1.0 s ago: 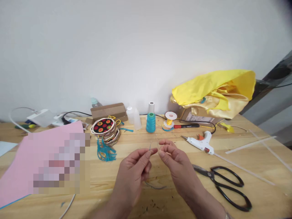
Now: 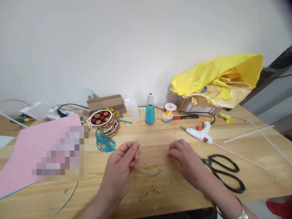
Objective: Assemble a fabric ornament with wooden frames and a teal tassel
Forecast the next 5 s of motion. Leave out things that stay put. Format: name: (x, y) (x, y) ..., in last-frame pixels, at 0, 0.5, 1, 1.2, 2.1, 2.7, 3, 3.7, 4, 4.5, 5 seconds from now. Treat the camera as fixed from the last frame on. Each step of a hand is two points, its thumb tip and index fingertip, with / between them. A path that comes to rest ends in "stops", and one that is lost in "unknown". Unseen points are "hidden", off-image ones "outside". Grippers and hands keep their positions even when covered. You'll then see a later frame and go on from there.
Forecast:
teal thread strand: (136, 161) (136, 162) (143, 153) (144, 154) (145, 155) (143, 156) (143, 156) (147, 158) (149, 159) stops
thin yellow thread: (148, 168) (148, 168) (151, 140) (148, 140) (152, 135) (155, 131) (152, 138) (151, 145) (153, 147) (154, 148) (155, 144)
left hand: (140, 145)/(139, 149) (140, 146)/(140, 150) (147, 134)/(149, 139) (148, 136)/(150, 142) (150, 140)/(149, 147) (147, 141)/(145, 146) (147, 143)/(145, 147) (150, 144)/(149, 151) (152, 147)/(152, 154) (153, 148)/(154, 155) (154, 149)/(155, 154)
right hand: (171, 154)/(169, 158) (168, 161)/(167, 164) (152, 137)/(152, 144) (151, 138)/(152, 145) (156, 133)/(156, 140) (162, 130)/(160, 137) (156, 136)/(155, 140) (153, 144)/(153, 145) (155, 143)/(157, 148) (156, 143)/(157, 149) (159, 137)/(158, 144)

